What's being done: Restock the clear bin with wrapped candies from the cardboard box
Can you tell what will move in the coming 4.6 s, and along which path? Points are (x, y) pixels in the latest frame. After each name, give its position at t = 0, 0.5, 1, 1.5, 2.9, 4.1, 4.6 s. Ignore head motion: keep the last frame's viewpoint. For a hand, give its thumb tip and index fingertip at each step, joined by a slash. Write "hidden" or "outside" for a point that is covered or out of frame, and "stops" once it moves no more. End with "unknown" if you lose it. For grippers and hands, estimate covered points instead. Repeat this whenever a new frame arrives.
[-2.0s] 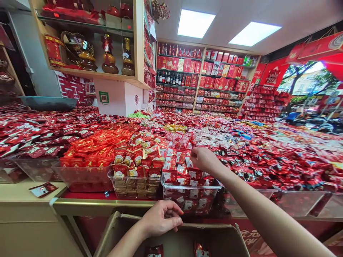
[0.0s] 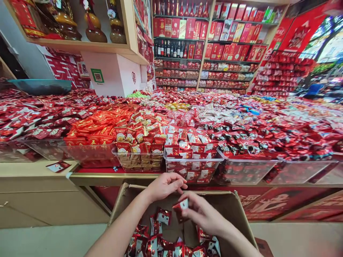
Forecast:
red and white wrapped candy: (181, 209) (189, 181) (190, 186) (194, 194) (191, 137) hidden hidden
left hand: (184, 182)/(187, 184) (189, 193)/(192, 177) (187, 189)/(189, 181) (187, 187)/(187, 184) (185, 190)/(186, 185) stops
right hand: (183, 210)/(180, 203) (192, 179)/(192, 179) (196, 186)/(196, 184) (198, 192)/(195, 184) (190, 137)/(187, 135) (182, 136)/(178, 132) (190, 133)/(186, 135)

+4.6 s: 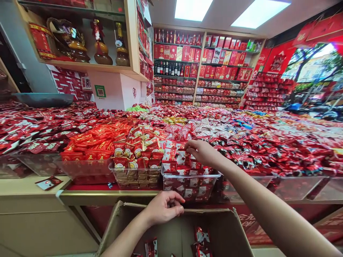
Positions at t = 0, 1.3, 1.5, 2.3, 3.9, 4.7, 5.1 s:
red and white wrapped candy: hidden hidden hidden hidden (163, 252) (183, 198) (185, 200)
left hand: (183, 210)/(185, 205) (183, 210)/(185, 205) (182, 210)/(184, 205) (183, 210)/(185, 205) (182, 199)/(185, 205) (186, 203)/(189, 194) (187, 208)/(191, 198)
right hand: (188, 149)/(184, 150) (187, 153)/(183, 155) (186, 158)/(183, 159) (194, 158)/(192, 158) (167, 239)/(165, 241) (190, 201)/(188, 197) (194, 196)/(189, 195)

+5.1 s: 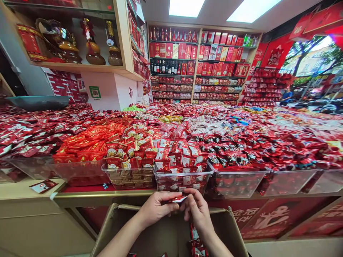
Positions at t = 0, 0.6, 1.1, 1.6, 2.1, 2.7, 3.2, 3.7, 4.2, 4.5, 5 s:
red and white wrapped candy: (178, 199) (178, 204) (177, 210) (177, 210) (177, 208) (178, 207) (179, 214) (178, 209) stops
left hand: (180, 207)/(184, 196) (177, 218)/(179, 214) (176, 214)/(177, 211) (175, 215)/(177, 211) (174, 213)/(176, 210) (176, 205)/(181, 191) (176, 206)/(180, 194) (176, 211)/(179, 199) (175, 211)/(179, 202) stops
right hand: (187, 195)/(183, 194) (181, 204)/(181, 197) (175, 139)/(180, 137) (179, 144)/(178, 144) (181, 143)/(180, 143) (183, 201)/(182, 206) (183, 206)/(182, 200) (182, 207)/(180, 203) (179, 145)/(181, 144) (174, 147)/(176, 144) (179, 145)/(181, 146)

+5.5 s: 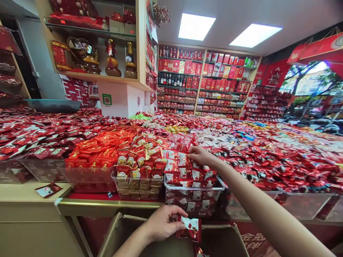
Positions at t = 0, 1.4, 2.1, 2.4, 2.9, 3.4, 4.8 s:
red and white wrapped candy: (190, 228) (190, 229) (191, 226) (191, 221) (191, 223) (191, 221) (191, 227)
left hand: (185, 229)/(189, 219) (185, 228)/(188, 219) (184, 227)/(189, 217) (187, 222)/(190, 212) (187, 223)/(190, 211) (188, 227)/(191, 217) (188, 231)/(189, 221)
right hand: (188, 155)/(190, 157) (171, 170)/(171, 162) (185, 171)/(184, 171) (196, 227)/(195, 223) (195, 219)/(195, 225) (197, 217)/(197, 219) (192, 230)/(192, 227)

